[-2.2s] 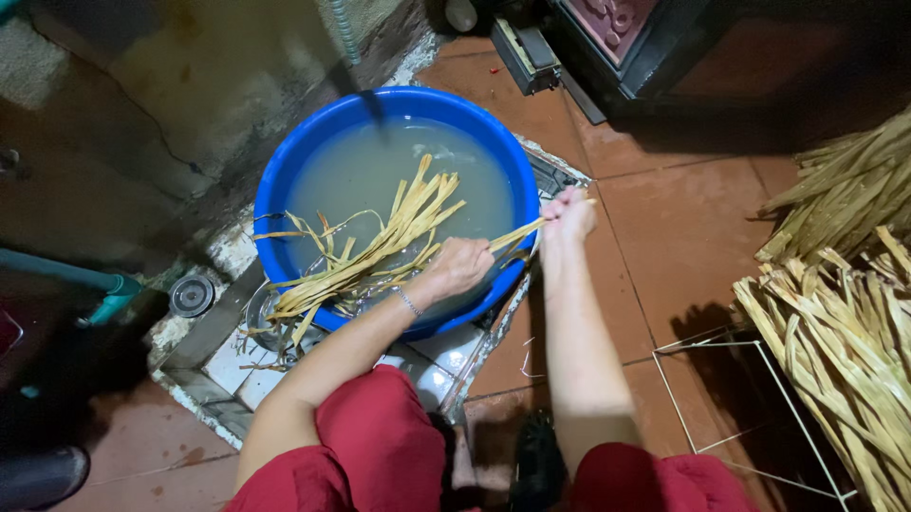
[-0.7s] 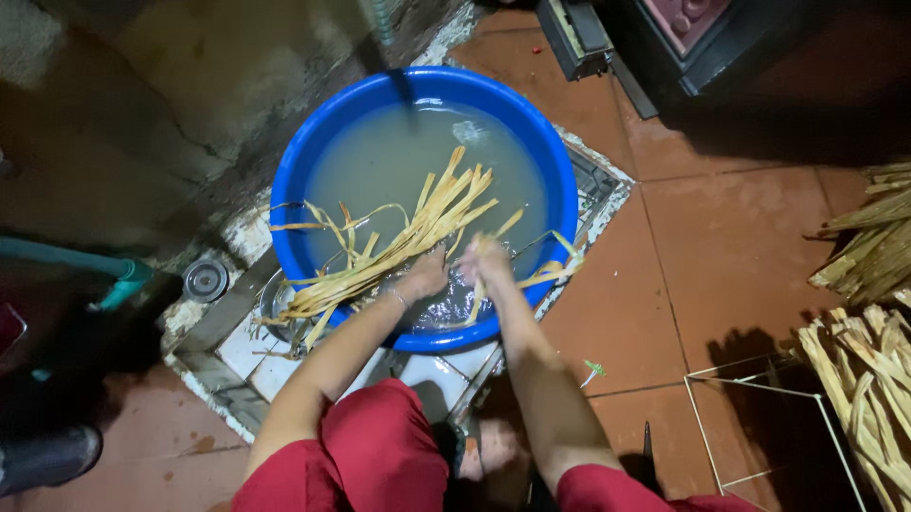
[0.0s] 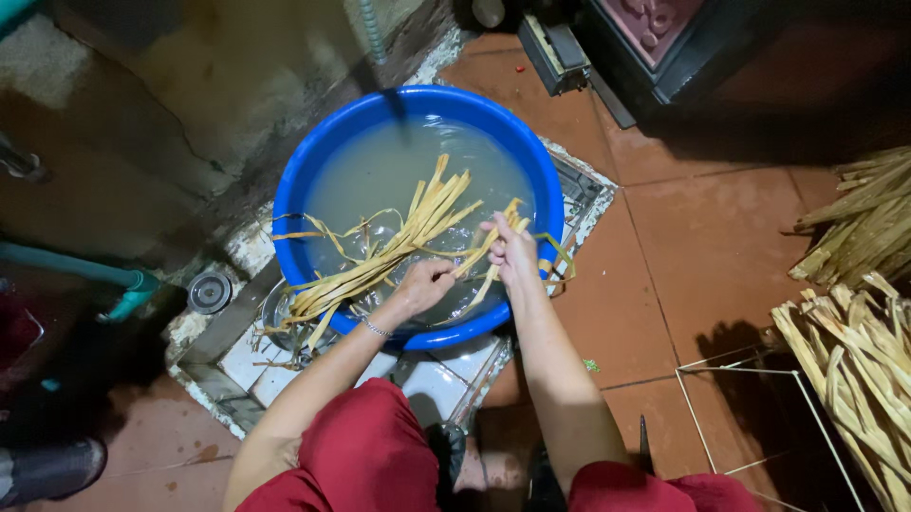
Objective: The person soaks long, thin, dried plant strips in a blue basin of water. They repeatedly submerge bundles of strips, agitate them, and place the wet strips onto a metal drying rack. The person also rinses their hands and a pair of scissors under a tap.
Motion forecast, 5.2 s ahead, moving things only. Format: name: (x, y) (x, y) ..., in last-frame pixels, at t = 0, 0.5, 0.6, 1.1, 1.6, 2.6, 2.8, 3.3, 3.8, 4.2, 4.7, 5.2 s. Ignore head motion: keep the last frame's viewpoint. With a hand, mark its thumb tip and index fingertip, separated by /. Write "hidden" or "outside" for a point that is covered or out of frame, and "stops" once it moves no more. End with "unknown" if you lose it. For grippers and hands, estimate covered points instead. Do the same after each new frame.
bundle of long yellow plant strips: (498, 239) (515, 224) (517, 227) (517, 226) (592, 228) (481, 306) (494, 250) (495, 260) (498, 235) (519, 235) (578, 218) (675, 197)
left hand: (453, 275)/(458, 271) (485, 233)/(487, 237) (490, 236)/(488, 240) (494, 241)/(495, 250) (490, 279)/(485, 280) (406, 271)/(408, 273) (404, 267)/(405, 263) (431, 260)/(430, 258) (470, 246)/(470, 248) (488, 250)/(491, 250) (481, 280)/(475, 276) (452, 291)/(444, 290)
right hand: (499, 218)/(493, 218) (501, 216)/(497, 206) (508, 211)/(499, 208) (535, 200)/(528, 204) (670, 177)/(666, 180) (421, 314)/(418, 307) (479, 244)/(480, 246) (485, 234)/(478, 238) (477, 227)/(476, 226) (534, 209)/(526, 209) (638, 183)/(638, 187) (807, 173)/(805, 176)

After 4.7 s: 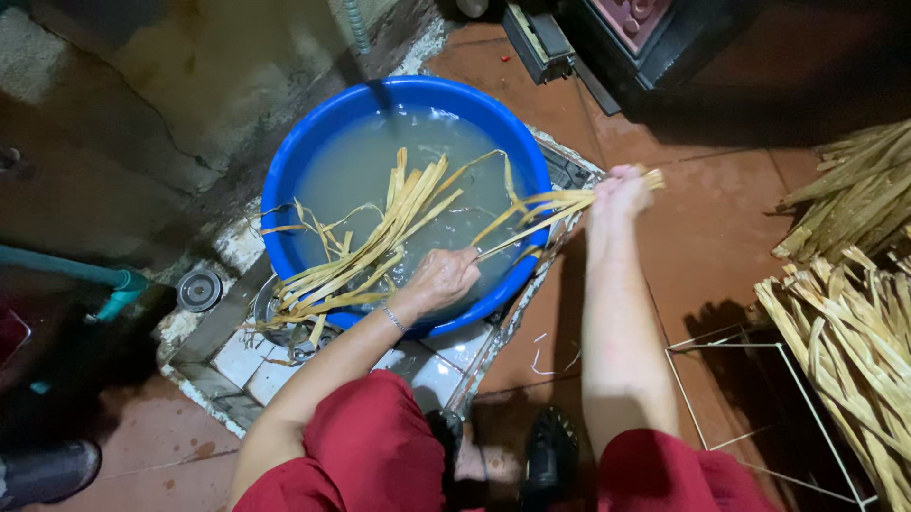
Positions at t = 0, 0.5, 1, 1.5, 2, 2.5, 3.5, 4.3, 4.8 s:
bundle of long yellow plant strips: (569, 203) (665, 179) (626, 167) (481, 269) (497, 220) (501, 217) (595, 193) (604, 179) (485, 275)
loose bunch of yellow plant strips: (377, 245) (377, 245) (377, 245) (377, 232) (383, 245) (383, 245) (383, 245) (383, 245) (392, 257)
left hand: (474, 267)/(468, 264) (446, 279)/(438, 278) (396, 282)/(397, 282) (424, 243)/(425, 238) (446, 244)/(448, 235) (484, 218)/(485, 227) (463, 269)/(456, 270) (421, 299)/(420, 295) (405, 270)/(402, 271)
right hand: (628, 167)/(628, 171) (795, 151)/(794, 154) (714, 114)/(696, 117) (444, 266)/(447, 262) (485, 203)/(488, 211) (498, 203)/(487, 201) (705, 155)/(699, 156) (663, 113)/(652, 118) (425, 277)/(424, 270)

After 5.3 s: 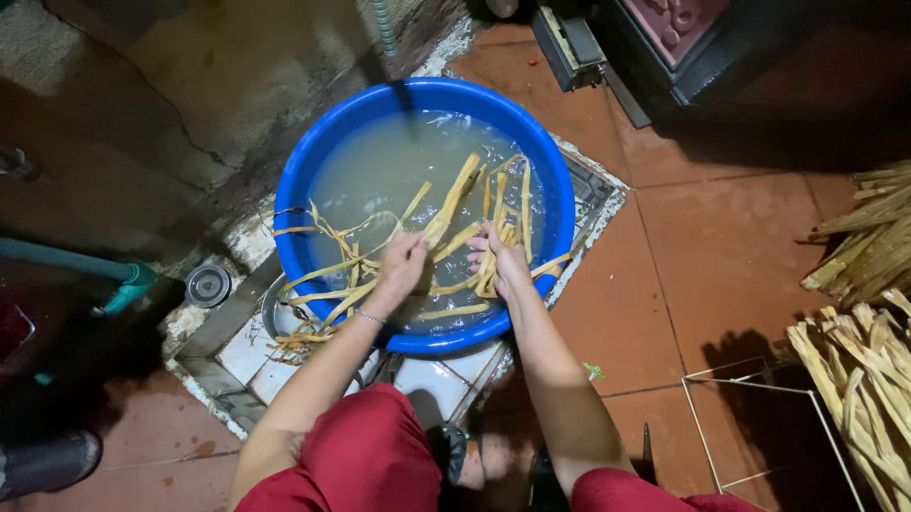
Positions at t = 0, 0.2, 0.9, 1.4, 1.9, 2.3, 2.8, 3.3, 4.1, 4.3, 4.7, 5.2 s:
bundle of long yellow plant strips: (495, 256) (485, 264) (484, 255) (539, 232) (556, 223) (560, 214) (616, 208) (693, 237) (549, 247) (542, 252) (542, 253) (544, 235)
loose bunch of yellow plant strips: (403, 256) (400, 264) (392, 274) stops
left hand: (424, 246)/(425, 237) (439, 280)/(440, 270) (463, 262)/(463, 259) (483, 274)/(490, 254) (530, 226)/(534, 217) (533, 225)/(526, 235) (509, 275)/(503, 280) (449, 295)/(446, 297) (451, 252)/(439, 249) (455, 241)/(451, 242) (448, 232)/(447, 227) (526, 226)/(529, 215)
right hand: (491, 234)/(487, 225) (484, 241)/(473, 235) (491, 240)/(483, 229) (545, 211)/(532, 205) (547, 210)/(544, 198) (564, 193)/(550, 193) (712, 154)/(715, 162) outside/(896, 196) (531, 223)/(523, 231) (508, 244)/(501, 244) (518, 237)/(510, 238) (535, 216)/(521, 208)

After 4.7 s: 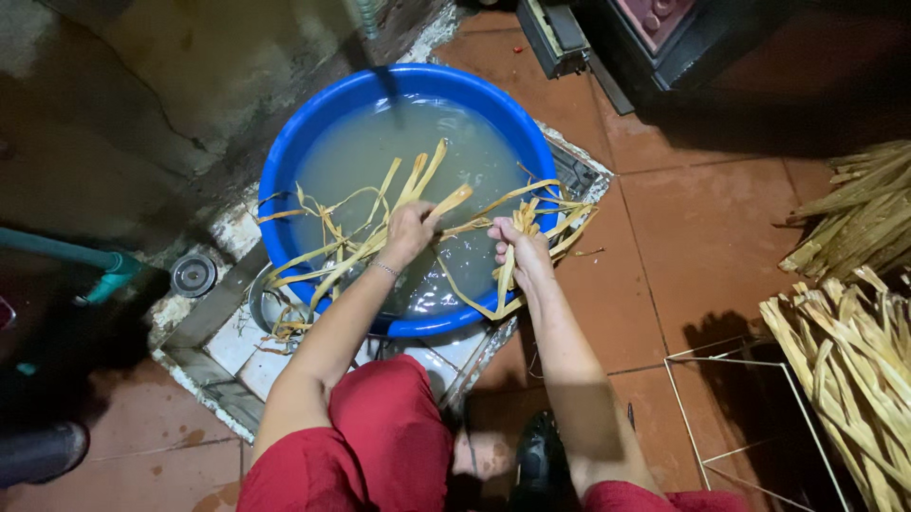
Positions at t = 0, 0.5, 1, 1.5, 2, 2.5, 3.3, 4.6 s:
bundle of long yellow plant strips: (527, 235) (528, 214) (546, 215) (615, 223) (677, 229) (684, 227) (517, 233) (531, 223)
left hand: (436, 218)/(434, 213) (510, 206)/(513, 196) (505, 236)/(500, 243) (488, 273)/(483, 274) (439, 297)/(436, 293) (406, 311)/(405, 304) (430, 212)/(433, 205) (497, 227)/(495, 248)
right hand: (503, 220)/(496, 221) (519, 196)/(505, 189) (572, 178)/(566, 184) (726, 171)/(717, 176) (862, 187)/(846, 190) (866, 142)/(843, 149) (504, 212)/(493, 218) (529, 192)/(518, 195)

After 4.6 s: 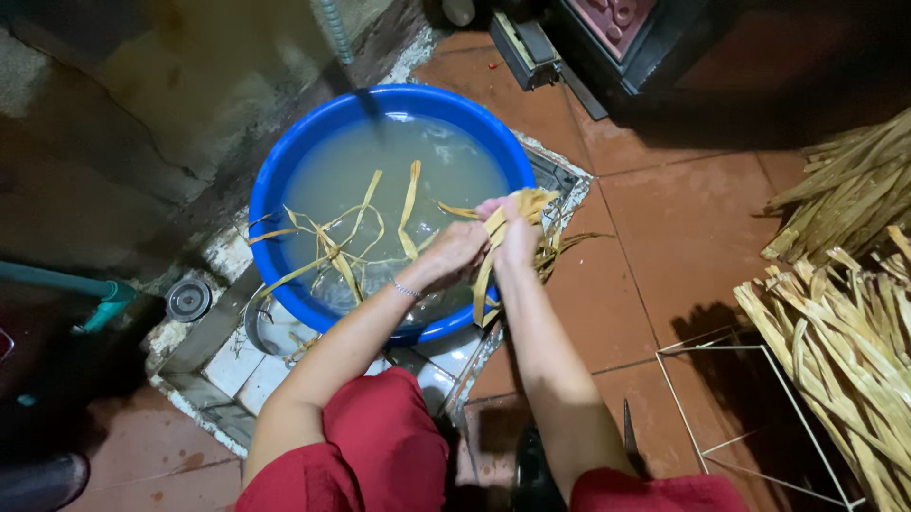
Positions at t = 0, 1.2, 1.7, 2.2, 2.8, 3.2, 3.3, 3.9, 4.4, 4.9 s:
bundle of long yellow plant strips: (512, 228) (642, 214) (655, 221) (640, 218) (523, 231) (519, 220) (523, 215) (526, 211) (541, 205) (599, 220)
left hand: (479, 233)/(479, 254) (438, 283)/(439, 291) (388, 289)/(387, 300) (376, 290)/(372, 282) (418, 230)/(424, 226) (450, 235)/(456, 233) (458, 241)/(463, 241) (505, 197)/(503, 191) (514, 212)/(513, 224) (483, 265)/(482, 278)
right hand: (508, 198)/(498, 201) (792, 162)/(774, 163) unknown

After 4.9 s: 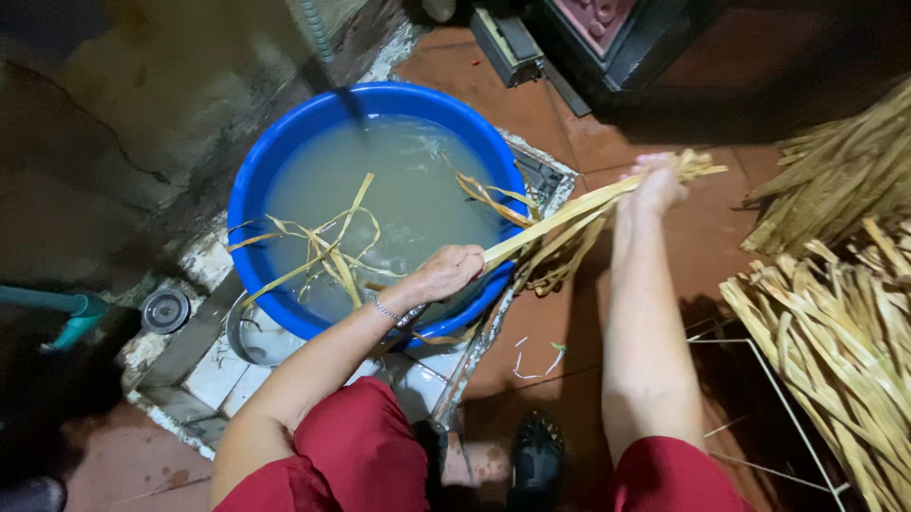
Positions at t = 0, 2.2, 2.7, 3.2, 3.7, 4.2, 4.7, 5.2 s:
bundle of long yellow plant strips: (591, 213) (603, 219) (504, 212) (521, 193) (565, 177) (614, 200) (630, 210) (589, 213)
left hand: (476, 260)/(475, 274) (354, 289)/(338, 289) (441, 217)/(445, 226) (501, 152)/(508, 141) (508, 207)/(507, 229) (473, 250)/(470, 269) (424, 277)/(423, 291) (401, 317)/(388, 317)
right hand: (659, 158)/(662, 160) (656, 140)/(663, 127) (473, 174)/(467, 169) (514, 133)/(500, 133) (603, 109)/(603, 115) (722, 134)/(714, 139) (765, 155)/(757, 159) (630, 133)/(629, 138)

